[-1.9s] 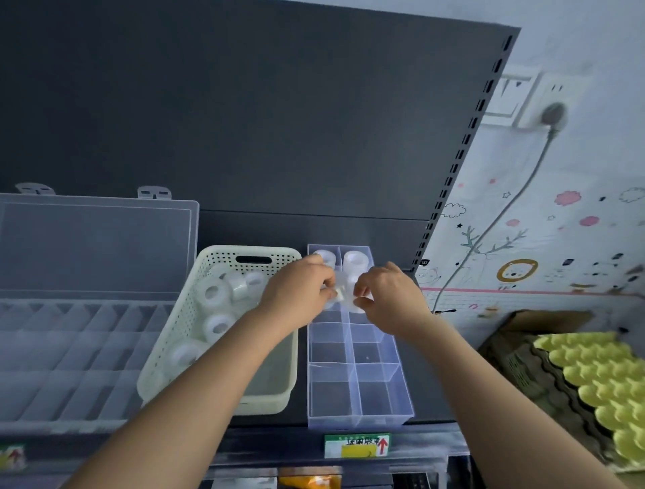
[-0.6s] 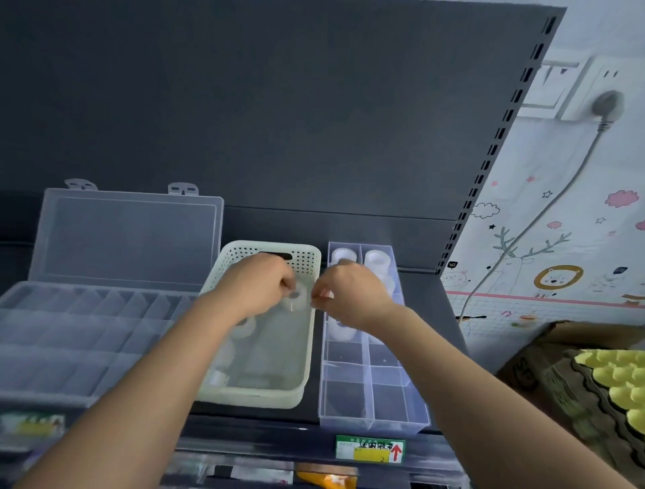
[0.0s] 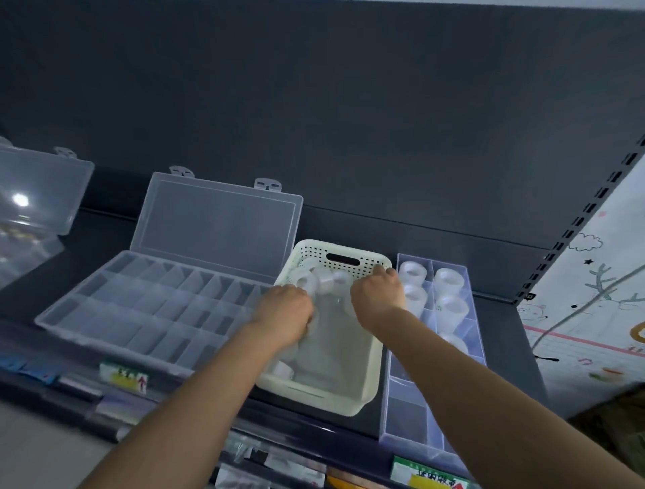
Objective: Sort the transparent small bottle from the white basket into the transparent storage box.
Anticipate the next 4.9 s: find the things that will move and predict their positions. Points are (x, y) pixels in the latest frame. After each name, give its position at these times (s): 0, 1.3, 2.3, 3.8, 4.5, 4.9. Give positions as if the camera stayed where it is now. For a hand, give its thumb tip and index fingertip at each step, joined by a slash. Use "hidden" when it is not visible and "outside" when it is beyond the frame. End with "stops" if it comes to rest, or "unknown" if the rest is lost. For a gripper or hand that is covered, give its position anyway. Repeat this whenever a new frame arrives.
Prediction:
translucent white roll: (308, 321) (418, 330) hidden (413, 331) stops
translucent white roll: (352, 302) (450, 337) (456, 342) stops
translucent white roll: (304, 282) (304, 282) (308, 288) (419, 328) (421, 366) (409, 380)
translucent white roll: (324, 279) (324, 279) (331, 281) (441, 310) (454, 376) (455, 392)
left hand: (295, 318)/(296, 323) (401, 316)/(397, 320) (291, 276)/(294, 267) (413, 329)/(416, 321) (401, 360)/(411, 363) (414, 353)/(414, 365)
right hand: (367, 302)/(363, 295) (454, 332)/(453, 328) (341, 291)/(350, 284) (448, 322)/(448, 317) (470, 384)/(464, 379) (458, 371)/(456, 371)

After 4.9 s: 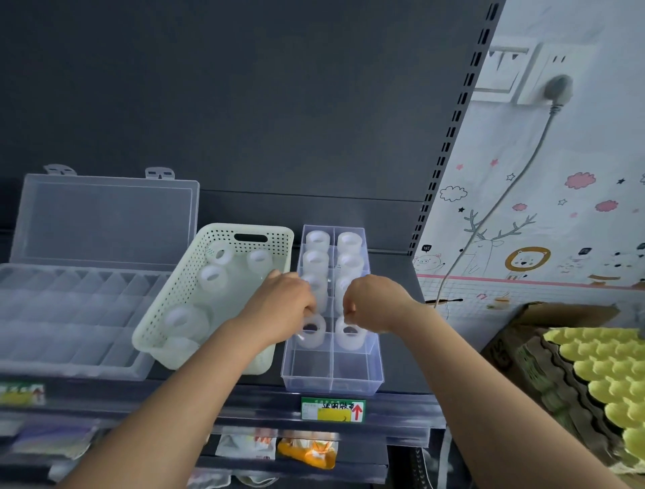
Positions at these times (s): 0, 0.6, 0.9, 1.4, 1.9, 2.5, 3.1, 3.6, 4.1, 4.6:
translucent white roll: (182, 321) (179, 307) (177, 300) (173, 288) (261, 267) (316, 316) (308, 322) stops
translucent white roll: hidden hidden hidden hidden (276, 268) (341, 318) (340, 325) stops
translucent white roll: (179, 349) (179, 349) (179, 349) (179, 349) (179, 349) (179, 349) (187, 344) (194, 340) (199, 303) (212, 280)
translucent white roll: (213, 277) (213, 277) (213, 277) (213, 277) (213, 277) (213, 277) (213, 277) (213, 277) (219, 277) (230, 260)
left hand: (311, 306)/(313, 317) (191, 326)/(194, 308) (182, 305)/(183, 310) (172, 286)/(172, 285) (255, 269)/(256, 269) (308, 310)/(315, 313) (267, 294)/(275, 300) (193, 342)/(206, 330) (189, 296)/(201, 292) (214, 283)/(215, 272)
right hand: (351, 315)/(352, 315) (206, 332)/(201, 324) (204, 325)/(202, 319) (203, 326)/(201, 317) (295, 278)/(295, 269) (351, 322)/(351, 316) (290, 299)/(295, 304) (222, 314)/(225, 310) (226, 282)/(209, 275) (231, 263)/(233, 255)

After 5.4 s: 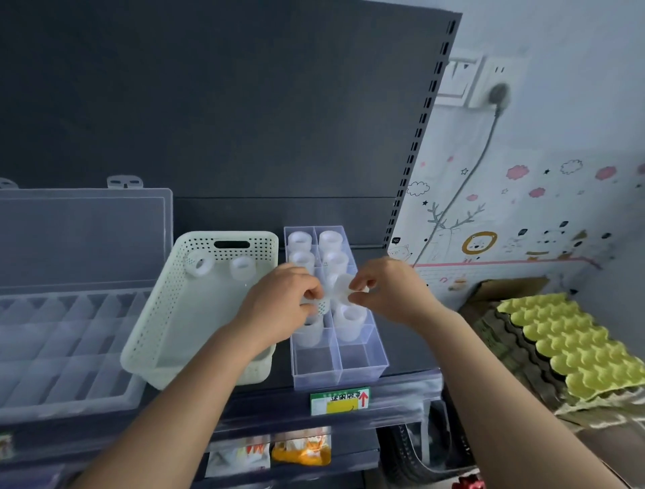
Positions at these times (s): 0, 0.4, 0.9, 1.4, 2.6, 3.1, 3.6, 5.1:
translucent white roll: (317, 305) (319, 343) (323, 360) (316, 363) (316, 363) (316, 363) hidden hidden
translucent white roll: (344, 289) (357, 335) (355, 358) (356, 360) (356, 360) (356, 360) hidden hidden
translucent white roll: (199, 263) (199, 263) (199, 263) (199, 263) hidden (265, 275) (330, 353) (313, 385)
translucent white roll: (242, 267) (242, 267) (242, 267) (242, 267) (238, 271) (290, 275) (351, 345) hidden
white perforated basket: (209, 305) (209, 305) (209, 305) (209, 305) (209, 305) (209, 305) (209, 305) (227, 313)
left hand: (315, 301)/(322, 295) (315, 340)/(325, 334) (312, 355)/(318, 362) (274, 290)/(279, 297) (205, 268)/(205, 265) (269, 270)/(265, 268) (327, 340)/(325, 342) (164, 319)/(161, 299)
right hand: (348, 295)/(349, 290) (359, 339)/(359, 337) (352, 357)/(353, 353) (324, 306)/(322, 310) (245, 265)/(242, 260) (298, 281)/(299, 276) (361, 351)/(359, 348) (264, 308)/(280, 298)

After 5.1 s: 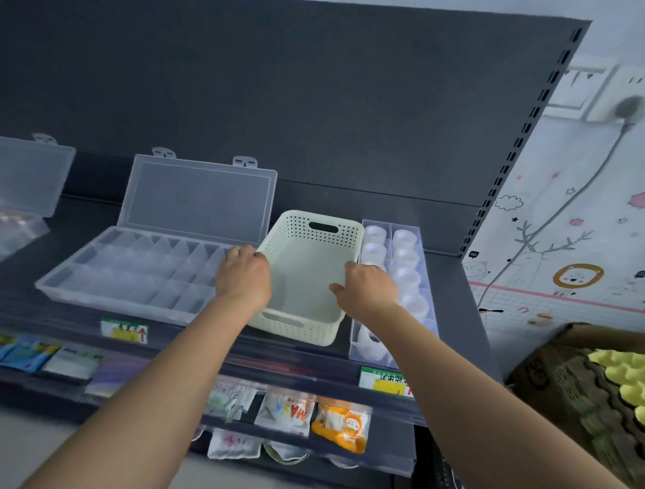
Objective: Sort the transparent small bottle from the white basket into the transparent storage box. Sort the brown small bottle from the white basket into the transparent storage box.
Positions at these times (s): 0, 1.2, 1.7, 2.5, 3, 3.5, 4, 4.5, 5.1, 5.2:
white perforated basket: (304, 276) (172, 247) outside outside outside outside outside outside stops
left hand: (257, 271)/(256, 255) (58, 249)/(84, 248) outside outside outside outside outside outside outside outside
right hand: (334, 280)/(349, 276) (235, 232)/(228, 219) outside outside outside outside outside outside outside outside

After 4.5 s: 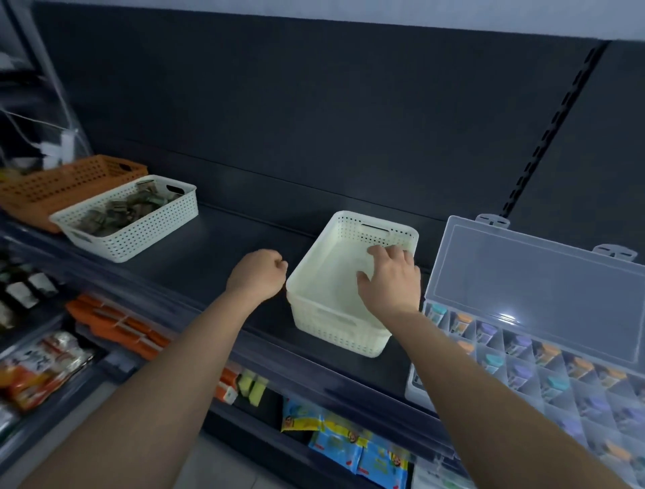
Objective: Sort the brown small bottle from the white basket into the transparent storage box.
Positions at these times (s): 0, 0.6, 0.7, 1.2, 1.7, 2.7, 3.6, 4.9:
white perforated basket of brown bottles: (127, 217) (127, 217) (127, 217) (130, 218) (143, 227) (198, 268) (539, 475) outside
left hand: (280, 260)/(278, 271) (98, 257)/(106, 251) (71, 254)/(84, 247) (53, 223)/(63, 219) (84, 207)/(87, 210) (141, 221)/(147, 231) (460, 361)/(463, 374) outside
right hand: (363, 268)/(373, 245) (187, 256)/(190, 237) (161, 255)/(167, 237) (134, 218)/(146, 220) (161, 217)/(168, 217) (222, 283)/(241, 279) outside outside

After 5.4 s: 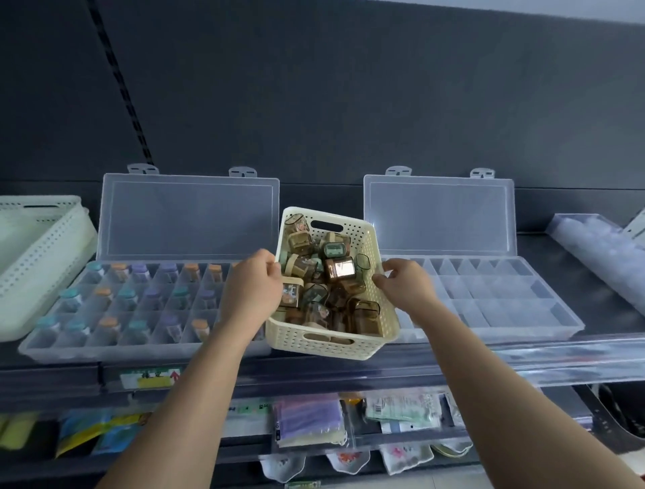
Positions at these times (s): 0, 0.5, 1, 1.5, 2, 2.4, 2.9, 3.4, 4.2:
white perforated basket of brown bottles: (328, 283) (340, 278) (347, 274) stops
small brown bottle: (290, 292) (290, 292) (290, 292) (269, 296) (274, 250) (273, 230) (263, 245) (255, 244) (287, 235)
small brown bottle: hidden hidden hidden hidden hidden hidden hidden (335, 318) (376, 231)
left hand: (272, 259)/(275, 260) (282, 265)/(280, 272) (291, 270)/(294, 250) (307, 291)/(313, 257) (330, 235)/(321, 223) (320, 217)/(327, 195) (321, 228)/(319, 208) (316, 226)/(317, 206) (347, 216)/(352, 188)
right hand: (375, 273)/(376, 266) (376, 265)/(375, 262) (361, 260)/(361, 242) (333, 311)/(324, 290) (337, 307)/(322, 291) (341, 313)/(320, 294) (344, 322)/(316, 306) (332, 322)/(313, 311) (374, 226)/(366, 220)

